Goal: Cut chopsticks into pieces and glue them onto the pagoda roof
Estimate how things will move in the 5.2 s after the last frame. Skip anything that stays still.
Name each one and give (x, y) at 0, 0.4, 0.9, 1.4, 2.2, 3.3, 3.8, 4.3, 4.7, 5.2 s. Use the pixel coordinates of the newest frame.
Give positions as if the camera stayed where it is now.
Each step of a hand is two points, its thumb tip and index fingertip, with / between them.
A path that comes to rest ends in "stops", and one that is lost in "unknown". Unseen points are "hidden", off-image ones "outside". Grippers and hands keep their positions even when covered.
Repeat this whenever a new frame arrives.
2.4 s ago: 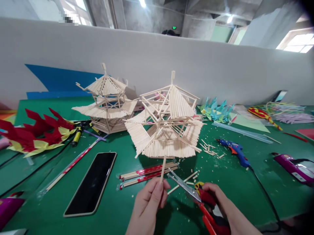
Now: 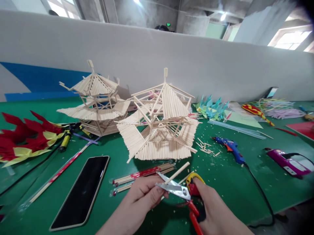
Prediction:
wooden chopstick piece: (177, 173) (182, 177) (186, 181) (187, 183) (178, 173) (182, 178) (183, 178) (182, 175) (182, 173) (184, 181)
left hand: (166, 185)/(172, 195) (169, 191)/(180, 197) (171, 197)/(177, 201) (171, 194)/(182, 196) (168, 187)/(177, 196) (170, 190)/(173, 203) (172, 188)/(176, 201) (171, 184)/(175, 196) (172, 183)/(178, 190) (172, 190)/(174, 202)
right hand: (190, 214)/(188, 198) (188, 207)/(187, 194) (185, 204)/(186, 185) (189, 202)/(186, 188) (189, 208)/(185, 193) (189, 214)/(184, 193) (186, 209)/(183, 194) (183, 208)/(183, 192) (187, 207)/(183, 193) (187, 214)/(183, 194)

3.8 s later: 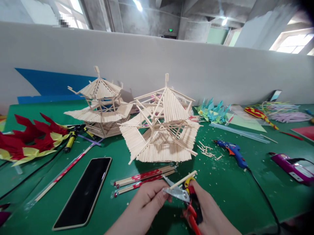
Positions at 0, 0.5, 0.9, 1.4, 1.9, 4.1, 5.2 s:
red and yellow scissors: (189, 198) (189, 196) (189, 196) (191, 200) (214, 184) (212, 177) (212, 177)
wooden chopstick piece: (183, 180) (183, 177) (182, 175) (185, 184) (171, 173) (186, 190) (189, 183)
left hand: (172, 190)/(176, 204) (171, 186)/(176, 198) (172, 185)/(179, 192) (173, 192)/(174, 204) (163, 181)/(166, 196) unknown
right hand: (186, 212)/(184, 197) (184, 212)/(183, 195) (187, 211)/(184, 197) (188, 218)/(184, 197) (214, 193)/(214, 182) (191, 198)/(184, 200) (189, 179)/(186, 176)

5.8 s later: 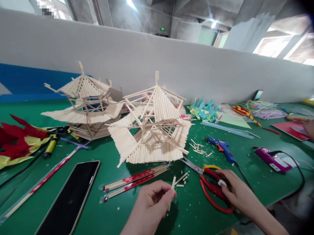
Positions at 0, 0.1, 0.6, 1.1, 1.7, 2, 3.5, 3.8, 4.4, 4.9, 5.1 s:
red and yellow scissors: (207, 176) (208, 176) (213, 179) (198, 202) (192, 207) (192, 208) (194, 167) stops
wooden chopstick piece: (173, 185) (174, 184) (170, 188) (163, 191) (160, 198) (160, 198) hidden hidden hidden (141, 127) hidden
blue hot glue gun: (221, 147) (221, 147) (221, 147) (221, 147) (221, 147) (221, 147) (221, 146) (218, 141) (211, 124) (194, 85) (187, 84)
left hand: (177, 189)/(177, 200) (178, 189)/(178, 198) (174, 189)/(175, 196) (161, 196)/(166, 200) (158, 204)/(170, 203) (159, 205)/(171, 202) unknown
right hand: (222, 183)/(216, 172) (221, 184)/(213, 171) (220, 191)/(215, 177) (201, 216)/(196, 202) (197, 230)/(189, 202) outside/(189, 207) (224, 153)/(226, 153) unknown

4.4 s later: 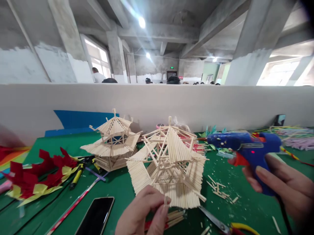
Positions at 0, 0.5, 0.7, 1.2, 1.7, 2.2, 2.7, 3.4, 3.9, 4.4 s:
blue hot glue gun: (227, 165) (202, 138) (196, 135) (194, 134) (196, 136) (193, 132) (197, 139) (205, 151) (210, 159) (204, 148)

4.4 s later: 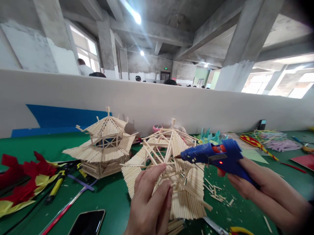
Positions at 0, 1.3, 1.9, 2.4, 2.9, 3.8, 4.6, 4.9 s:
wooden chopstick piece: hidden hidden hidden hidden (164, 189) (171, 162) (169, 153) (171, 155)
blue hot glue gun: (219, 155) (210, 138) (210, 140) (218, 146) (246, 185) (248, 192) stops
left hand: (164, 192)/(174, 186) (163, 193)/(173, 188) (163, 192)/(173, 187) (165, 192)/(173, 187) (160, 197)/(165, 196) (176, 147)/(177, 155) (166, 163)/(175, 160) (165, 166)/(179, 163)
right hand: (232, 180)/(223, 168) (218, 157)/(216, 154) (219, 163)/(212, 153) (227, 166)/(232, 174) (250, 191)/(249, 189) (173, 181)/(173, 134) (176, 177)/(175, 137) (178, 175)/(174, 138)

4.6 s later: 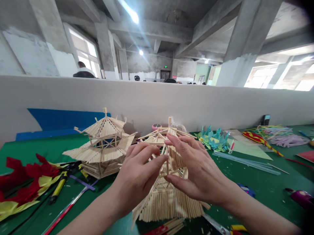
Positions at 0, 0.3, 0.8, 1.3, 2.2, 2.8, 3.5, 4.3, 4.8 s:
wooden chopstick piece: (163, 153) (165, 154) (165, 154) (165, 154) (165, 146) stops
left hand: (160, 162)/(169, 160) (159, 166)/(174, 162) (158, 166)/(173, 163) (158, 166)/(174, 164) (161, 167)/(174, 163) (160, 167)/(173, 161) stops

